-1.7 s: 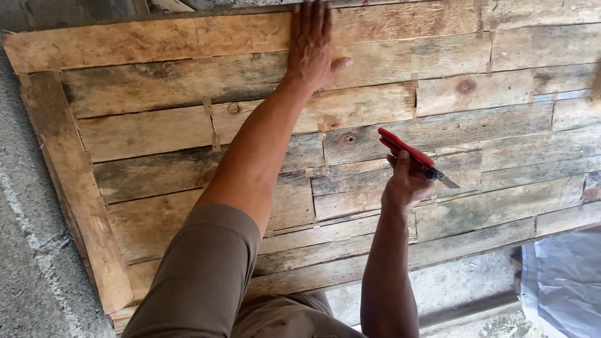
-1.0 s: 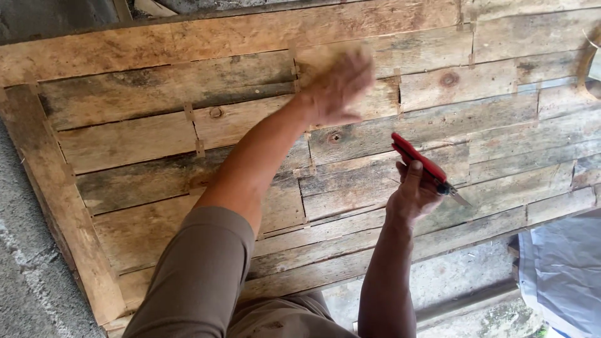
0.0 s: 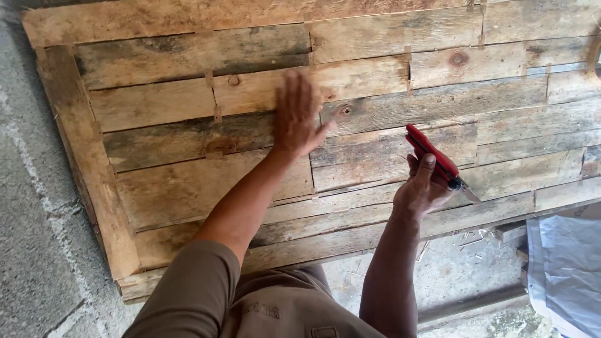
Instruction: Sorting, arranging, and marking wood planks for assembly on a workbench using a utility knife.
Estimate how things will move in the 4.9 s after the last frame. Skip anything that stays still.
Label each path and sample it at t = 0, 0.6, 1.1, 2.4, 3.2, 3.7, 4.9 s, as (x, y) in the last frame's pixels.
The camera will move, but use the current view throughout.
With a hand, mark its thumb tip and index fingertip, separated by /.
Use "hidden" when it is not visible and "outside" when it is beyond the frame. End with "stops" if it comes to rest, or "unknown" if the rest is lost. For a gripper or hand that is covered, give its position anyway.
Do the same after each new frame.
red utility knife: (439, 160) (432, 187) (418, 193) (355, 156) (386, 193) (404, 197) (560, 123)
left hand: (335, 127)/(316, 80) (346, 213)/(360, 176) (366, 231)/(378, 190) (350, 273)/(349, 235) (344, 267)/(345, 226) (342, 267)/(354, 237) (401, 190)/(390, 163)
right hand: (432, 155)/(436, 151) (424, 189)/(430, 184) (412, 198)/(418, 194) (345, 170)/(347, 166) (384, 206)/(391, 198) (400, 208)/(403, 203) (553, 125)/(559, 124)

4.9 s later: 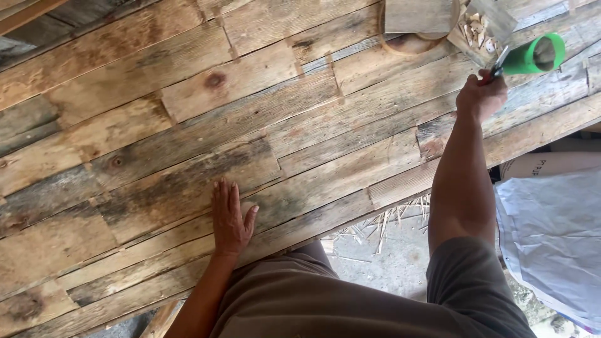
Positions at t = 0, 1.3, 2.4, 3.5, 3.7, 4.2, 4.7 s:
red utility knife: (495, 69) (441, 109) stops
green plastic cup with sponge: (533, 55) (507, 70) (230, 97) (234, 101) stops
small strip of brown paper tape: hidden hidden hidden (490, 55) (504, 49) (276, 130) (231, 131)
left hand: (255, 206)/(233, 182) (264, 204)/(243, 181) (263, 208)/(242, 186) (268, 202)/(249, 180) (270, 197)/(251, 177) (274, 126)/(276, 122) (226, 129)/(227, 126)
right hand: (474, 78)/(482, 75) (504, 65)/(511, 72) (228, 125)/(225, 66) (490, 58)/(496, 58) (502, 55)/(504, 56) (278, 123)/(277, 123) (236, 127)/(235, 122)

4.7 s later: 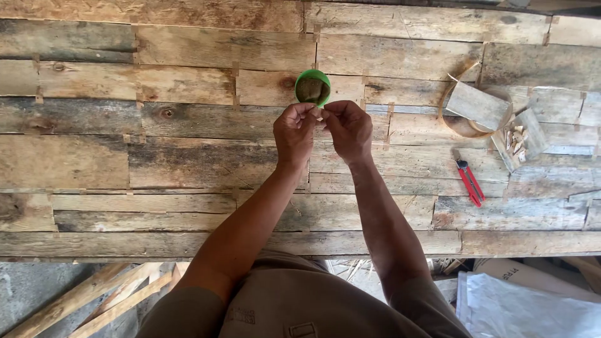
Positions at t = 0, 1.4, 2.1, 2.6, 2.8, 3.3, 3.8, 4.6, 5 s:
red utility knife: (470, 182) (470, 182) (470, 182) (470, 182) (470, 182) (485, 176) (413, 196) (198, 170) (192, 155)
small strip of brown paper tape: (318, 113) (320, 103) (314, 93) (311, 96) (285, 122) (253, 190) (220, 198) (177, 187) (181, 173)
left hand: (316, 109)/(316, 107) (310, 95)/(291, 79) (311, 90)/(293, 75) (302, 94)/(289, 81) (279, 121)/(265, 109) (246, 190)/(233, 178) (220, 195)/(209, 185) (172, 187)/(167, 178) (184, 193)/(173, 184)
right hand: (326, 112)/(325, 107) (331, 102)/(344, 93) (326, 116)/(314, 90) (369, 127)/(364, 90) (459, 172)/(493, 150) (481, 184)/(493, 178) (412, 195)/(415, 184) (179, 184)/(186, 180) (183, 164)/(185, 160)

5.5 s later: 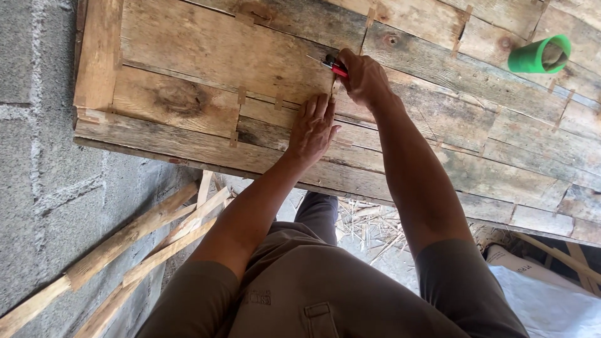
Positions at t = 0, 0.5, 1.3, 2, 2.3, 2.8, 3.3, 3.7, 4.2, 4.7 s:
red utility knife: (336, 68) (334, 68) (359, 49) (355, 42) (353, 49) (356, 49) (360, 43) (359, 58) (423, 142) (455, 177)
small strip of brown paper tape: (334, 90) (332, 90) (335, 78) (335, 77) (335, 82) (338, 81) (339, 78) (341, 88) (336, 93) (336, 93)
left hand: (341, 128)/(330, 95) (340, 131)/(331, 97) (343, 130)/(333, 98) (344, 131)/(332, 95) (344, 129)/(331, 93) (344, 130)/(334, 93) (349, 136)/(336, 94) (355, 140)/(339, 93) (343, 148)/(331, 103) (352, 147)/(340, 106)
right hand: (339, 74)/(340, 66) (334, 76)/(338, 65) (337, 72)/(355, 61) (333, 74)/(355, 61) (328, 86)/(354, 60) (334, 81)/(355, 59) (340, 68)/(361, 57) (343, 85)/(364, 62) (429, 126)/(424, 123) (443, 157)/(441, 152)

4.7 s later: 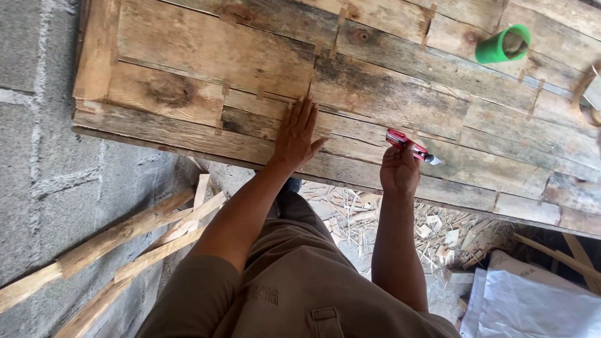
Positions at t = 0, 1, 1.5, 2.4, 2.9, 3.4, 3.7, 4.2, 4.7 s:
red utility knife: (412, 147) (336, 83) (336, 82) (359, 123) (339, 127) (366, 142) (342, 151) (352, 167) (380, 199)
left hand: (329, 140)/(314, 103) (286, 132)/(270, 95) (288, 133)/(279, 94) (297, 141)/(291, 111) (309, 172)/(298, 136) (304, 176)/(294, 141) (284, 197)/(281, 159) (268, 177)/(256, 139) (316, 188)/(317, 144)
right hand: (415, 146)/(412, 142) (324, 85)/(332, 82) (324, 85)/(331, 82) (348, 121)/(354, 120) (334, 127)/(342, 126) (351, 137)/(358, 136) (329, 148)/(335, 146) (339, 161)/(345, 161) (372, 191)/(378, 191)

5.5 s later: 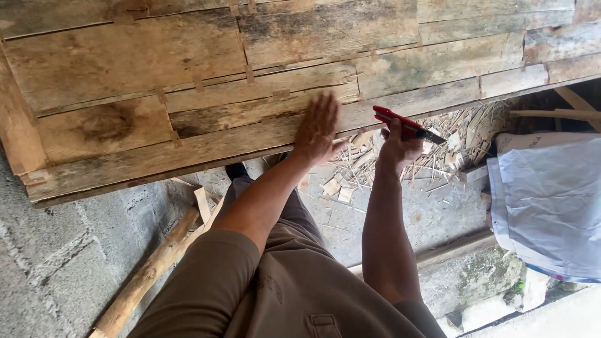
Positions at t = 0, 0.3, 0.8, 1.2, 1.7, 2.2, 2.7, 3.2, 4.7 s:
red utility knife: (408, 125) (395, 113) (422, 100) (397, 65) (397, 59) (428, 62) (448, 71) (367, 51) (272, 29)
left hand: (351, 145)/(343, 102) (351, 179)/(362, 150) (376, 114)/(358, 73) (374, 137)/(363, 102) (355, 104)/(328, 69) (357, 100)/(329, 66) (390, 135)/(395, 96) (333, 123)/(321, 80) (278, 103)/(247, 75)
right hand: (398, 119)/(406, 118) (387, 108)/(394, 107) (410, 96)/(417, 93) (389, 65)/(394, 63) (389, 60)/(395, 55) (414, 62)/(420, 60) (437, 70)/(443, 68) (357, 52)/(362, 49) (264, 35)/(266, 30)

